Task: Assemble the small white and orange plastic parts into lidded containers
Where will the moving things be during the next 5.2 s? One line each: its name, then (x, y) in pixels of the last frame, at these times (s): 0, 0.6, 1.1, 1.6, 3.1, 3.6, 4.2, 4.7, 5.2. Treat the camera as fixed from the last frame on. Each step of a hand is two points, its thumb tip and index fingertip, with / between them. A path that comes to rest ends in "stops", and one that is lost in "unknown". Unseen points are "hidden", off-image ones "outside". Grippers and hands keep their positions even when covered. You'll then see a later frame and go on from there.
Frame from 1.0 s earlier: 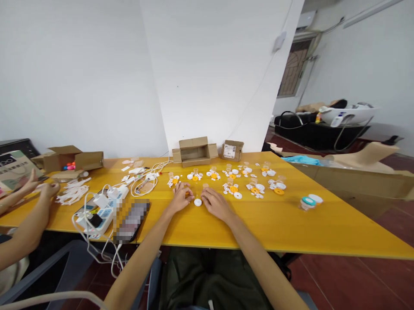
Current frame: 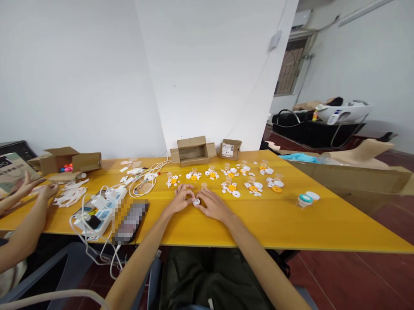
left hand: (194, 200)/(195, 202) (196, 199)/(196, 203) (196, 200)/(196, 203) (196, 201)/(196, 202) (190, 196)/(193, 199) (191, 193)/(192, 196) (194, 194)/(194, 198) (189, 189)/(190, 192) (190, 190)/(190, 193)
right hand: (195, 204)/(196, 203) (196, 204)/(194, 203) (196, 204)/(194, 203) (196, 204)/(194, 203) (201, 196)/(196, 192) (203, 197)/(194, 188) (203, 195)/(193, 192) (201, 193)/(191, 188) (201, 194)/(190, 188)

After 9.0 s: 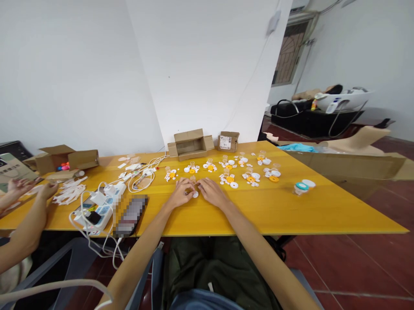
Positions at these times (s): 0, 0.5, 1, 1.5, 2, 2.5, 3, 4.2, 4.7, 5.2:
right hand: (198, 187)/(195, 189) (198, 188)/(195, 189) (198, 187)/(194, 188) (198, 187)/(194, 188) (199, 187)/(195, 188) (199, 187)/(195, 188) (194, 196)/(194, 193) stops

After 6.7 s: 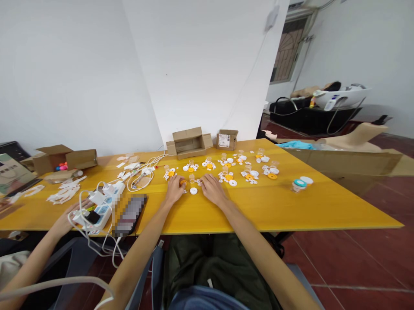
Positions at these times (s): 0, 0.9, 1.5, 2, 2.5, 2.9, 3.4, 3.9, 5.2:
orange round plastic lid: (184, 183) (190, 182) (195, 178) (201, 174) (202, 175) (199, 179) (199, 179) (201, 176) (202, 176)
left hand: (183, 183)/(185, 181) (192, 183)/(191, 180) (194, 186)/(194, 182) (195, 194)/(195, 191) stops
right hand: (202, 183)/(198, 185) (197, 183)/(192, 182) (196, 180)/(196, 182) (199, 175)/(202, 179) (197, 178)/(201, 179) (196, 182)/(199, 181) (197, 181)/(199, 182) (201, 174)/(201, 180) (203, 171)/(201, 178)

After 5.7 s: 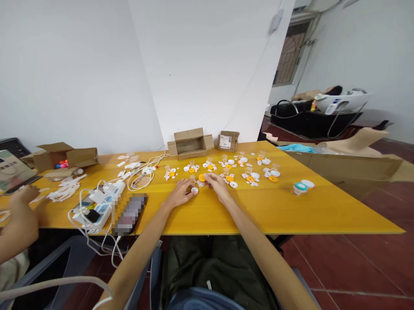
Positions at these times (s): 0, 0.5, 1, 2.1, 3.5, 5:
orange round plastic lid: (202, 177) (200, 179) (195, 185) stops
right hand: (202, 174)/(202, 180) (201, 176)/(200, 182) (192, 187)/(194, 189) (193, 192)/(193, 192) (192, 191)/(191, 190) (192, 190)/(192, 189)

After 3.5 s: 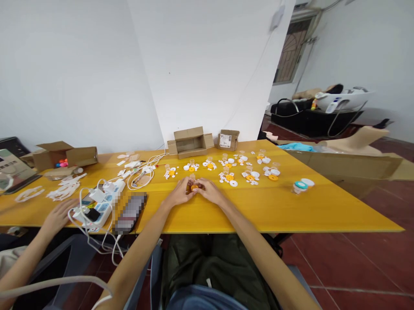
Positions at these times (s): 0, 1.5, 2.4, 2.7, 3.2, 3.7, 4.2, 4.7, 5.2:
orange round plastic lid: (194, 188) (194, 186) (194, 187) (192, 185) (186, 182) stops
small white plastic piece: (200, 183) (200, 183) (200, 183) (200, 183) (198, 182) (198, 183) (197, 183) (192, 182) (188, 177)
left hand: (196, 193)/(195, 185) (195, 191)/(197, 184) (195, 191)/(196, 187) (192, 190)/(193, 186) (186, 186)/(188, 183) (185, 186)/(185, 179) (187, 190)/(191, 178) (195, 185)/(194, 187) (189, 178)/(185, 179)
right hand: (192, 190)/(191, 189) (192, 189)/(192, 188) (194, 184)/(194, 186) (202, 180)/(199, 180) (198, 186)/(193, 184) (197, 186)/(195, 185) (196, 185)/(194, 189) (197, 185)/(188, 185) (192, 187)/(187, 187)

